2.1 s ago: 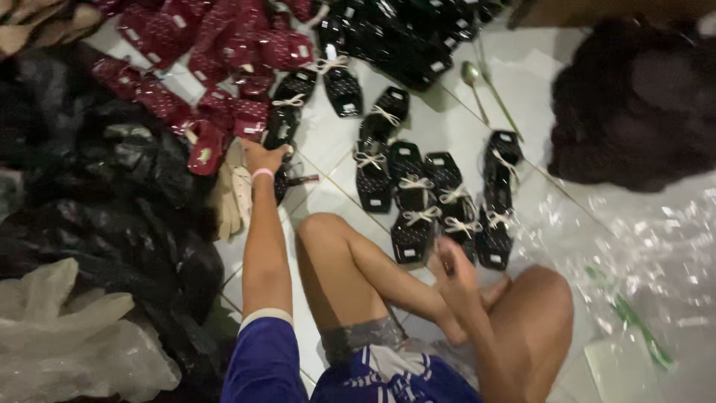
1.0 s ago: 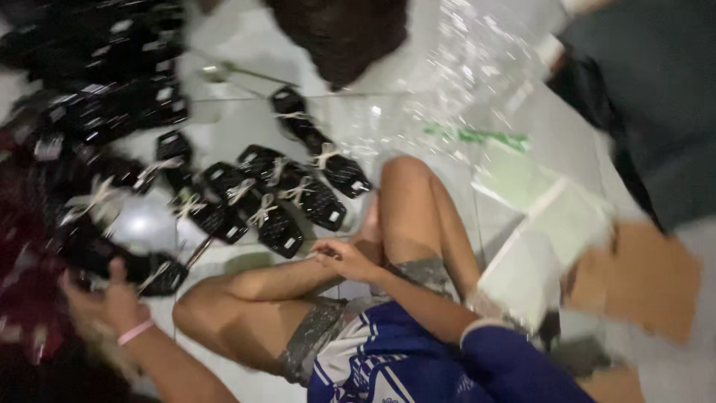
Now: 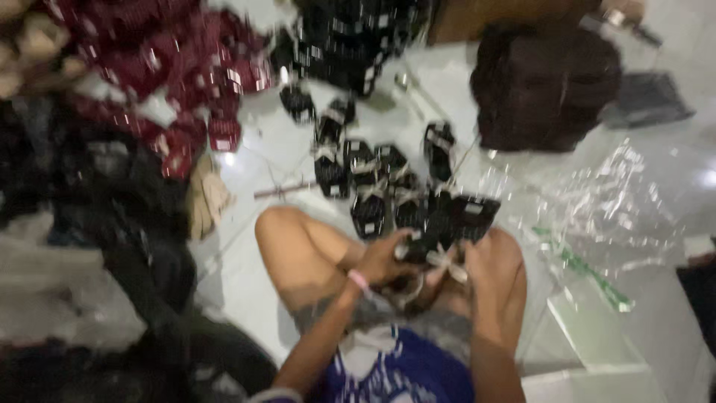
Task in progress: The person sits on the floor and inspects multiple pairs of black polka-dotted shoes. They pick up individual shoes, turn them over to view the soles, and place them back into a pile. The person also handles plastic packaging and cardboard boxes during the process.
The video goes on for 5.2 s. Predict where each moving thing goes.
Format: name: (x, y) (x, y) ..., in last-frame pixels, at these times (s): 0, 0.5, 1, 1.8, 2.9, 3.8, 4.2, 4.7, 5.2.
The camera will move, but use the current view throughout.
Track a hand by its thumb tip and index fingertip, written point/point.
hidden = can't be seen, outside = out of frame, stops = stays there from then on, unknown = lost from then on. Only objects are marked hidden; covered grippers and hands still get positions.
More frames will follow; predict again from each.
black polka-dot sandal with white bow: (453, 226) (479, 226) (474, 228) (466, 224) (457, 219) (466, 221) (468, 222) (463, 223) (419, 239)
black polka-dot sandal with white bow: (408, 263) (386, 263) (390, 268) (388, 263) (395, 242) (396, 251) (396, 253) (399, 265) (390, 233)
left hand: (418, 268)/(412, 225) (382, 239)/(377, 229) (389, 248)/(385, 236) (382, 236)/(377, 223) (405, 271)/(377, 220) (392, 267)/(386, 225) (390, 268)/(386, 226) (397, 276)/(392, 237) (368, 269)/(378, 228)
right hand: (490, 239)/(491, 227) (492, 238)/(490, 230) (492, 231)/(483, 225) (486, 227)/(479, 225) (479, 221)/(474, 220) (479, 230)/(473, 225) (480, 230)/(476, 226) (473, 235)/(469, 229) (433, 254)/(455, 212)

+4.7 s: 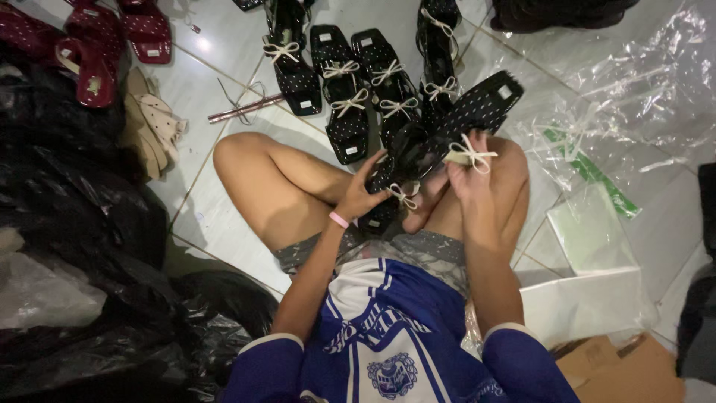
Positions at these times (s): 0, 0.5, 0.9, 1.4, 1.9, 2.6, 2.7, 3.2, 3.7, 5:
black polka-dot sandal with white bow: (468, 125) (412, 152) (354, 194) (353, 182) (327, 203) (291, 241) (285, 248) (314, 245) (336, 214) (290, 180)
black polka-dot sandal with white bow: (394, 181) (381, 147) (321, 184) (304, 136) (259, 125) (255, 124) (261, 125) (306, 124) (280, 98) (206, 121)
left hand: (392, 194)/(385, 151) (358, 192)/(366, 144) (320, 194)/(348, 167) (298, 199)/(298, 178) (290, 172)/(282, 144) (274, 180)/(282, 111) (273, 185)/(288, 112) (311, 178)/(323, 138) (321, 148)/(284, 124) (253, 136)/(221, 134)
right hand: (478, 139)/(475, 132) (432, 167)/(459, 114) (409, 194)/(385, 156) (385, 200)/(376, 159) (378, 217)/(369, 175) (359, 265)/(347, 241) (356, 278)/(345, 244) (338, 195)/(316, 150) (354, 175)/(355, 142) (365, 231)/(365, 202)

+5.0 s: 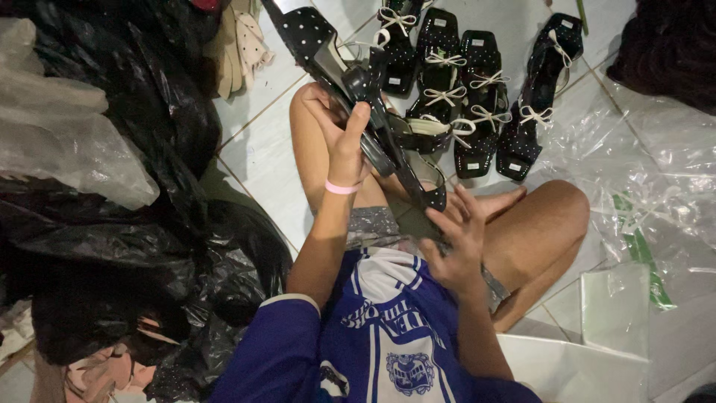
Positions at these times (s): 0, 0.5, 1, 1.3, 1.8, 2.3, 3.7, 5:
black polka-dot sandal with white bow: (405, 162) (401, 166) (407, 194) (378, 219) (378, 218) (384, 208) stops
black polka-dot sandal with white bow: (324, 73) (347, 72) (366, 108) (334, 142) (333, 158) (316, 145) stops
pair of black polka-dot sandals: (436, 76) (436, 76) (436, 76) (436, 76) (436, 76) (434, 88) (326, 141) (345, 155)
left hand: (365, 106)/(332, 91) (374, 149)/(353, 108) (391, 171)/(357, 123) (359, 190)/(354, 154) (332, 226)/(318, 210) (360, 185)/(355, 166) (314, 84)/(360, 31) (341, 133)/(387, 85)
right hand: (425, 236)/(434, 209) (400, 214)/(412, 172) (430, 203)/(455, 168) (387, 253)/(400, 212) (390, 229)/(398, 197) (424, 150)/(426, 144) (380, 246)/(388, 232) (350, 225)/(386, 142)

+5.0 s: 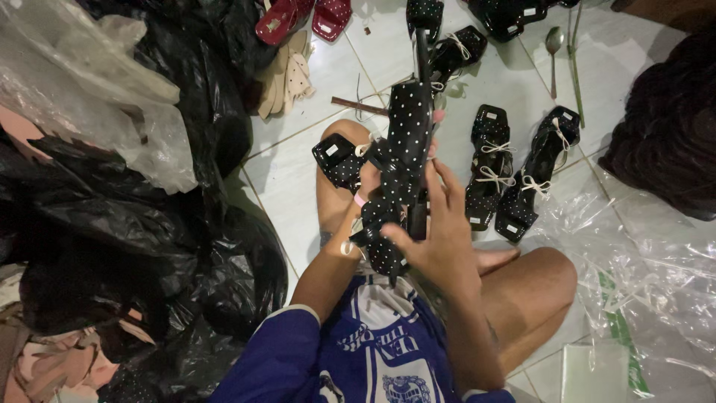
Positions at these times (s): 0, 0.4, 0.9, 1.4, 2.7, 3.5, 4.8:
pair of black polka-dot sandals: (403, 162) (430, 170) (437, 167) (390, 132) (382, 225) (378, 247) (378, 247)
pair of black polka-dot sandals: (487, 166) (487, 166) (487, 166) (487, 166) (487, 166) (506, 150) (377, 125)
left hand: (388, 149)/(432, 119) (409, 173)/(408, 114) (429, 127)/(412, 109) (370, 93)/(338, 85) (357, 214)/(355, 190) (328, 193)/(319, 184) (348, 94)/(380, 89)
right hand: (382, 231)/(433, 161) (432, 227)/(434, 193) (450, 205)/(431, 183) (443, 230)/(461, 213) (383, 286)/(385, 265) (469, 204)/(511, 179) (416, 218)/(424, 207)

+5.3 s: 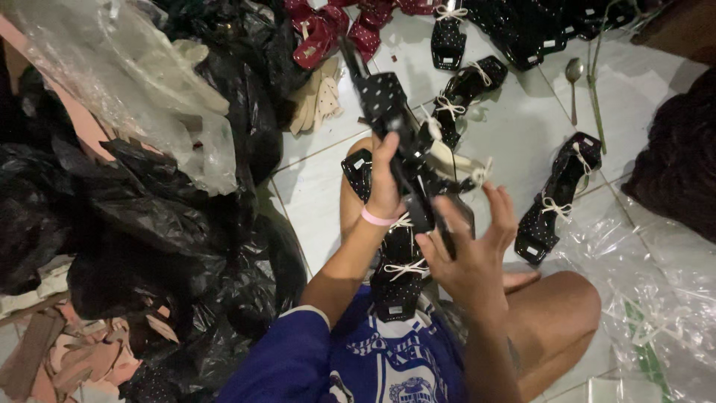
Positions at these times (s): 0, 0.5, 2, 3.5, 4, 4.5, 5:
pair of black polka-dot sandals: (397, 263) (397, 263) (397, 263) (412, 227) (401, 257) stops
pair of black polka-dot sandals: (408, 146) (427, 148) (407, 168) (487, 203) stops
pair of black polka-dot sandals: (557, 198) (557, 198) (557, 198) (557, 187) (472, 177) (400, 143) (407, 144)
left hand: (387, 128)/(408, 117) (371, 144)/(391, 141) (386, 143)/(412, 108) (449, 212)/(455, 197) (463, 164)/(469, 152) (351, 116)/(399, 101) (365, 132)/(392, 101)
right hand: (423, 237)/(446, 205) (448, 224)/(476, 213) (414, 272)/(448, 229) (542, 195)/(566, 192) (487, 237)/(496, 220) (445, 267)/(455, 260) (439, 258)/(443, 247)

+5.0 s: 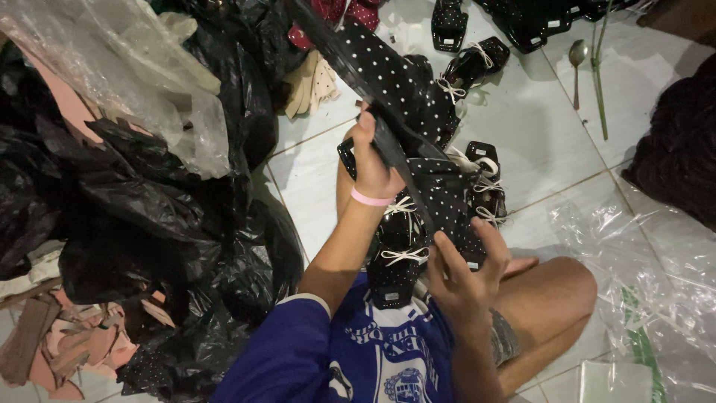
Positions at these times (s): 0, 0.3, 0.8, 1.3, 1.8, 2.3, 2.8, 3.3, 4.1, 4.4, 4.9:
pair of black polka-dot sandals: (403, 129) (396, 137) (384, 159) (458, 140) (407, 126) (403, 129) (399, 140) (505, 154) (562, 203) (587, 201) (587, 201)
pair of black polka-dot sandals: (468, 73) (468, 73) (468, 73) (468, 73) (468, 73) (468, 73) (468, 73) (468, 73) (459, 94) (474, 109) (506, 166)
left hand: (360, 116)/(388, 85) (372, 136)/(395, 95) (361, 162)/(405, 125) (429, 185)/(414, 131) (382, 128)/(406, 76) (392, 125)/(409, 81) (398, 147)/(427, 101) (469, 217)/(458, 156) (459, 91)/(428, 98) (473, 115)/(457, 109) (487, 156)/(517, 152)
right hand: (435, 246)/(439, 235) (421, 244)/(431, 225) (470, 256)/(499, 208) (481, 224)/(510, 213) (439, 256)/(464, 254) (444, 276)/(454, 244) (433, 269)/(438, 209) (463, 235)/(511, 189) (550, 221)/(557, 217) (558, 222)/(575, 218) (527, 260)/(574, 204)

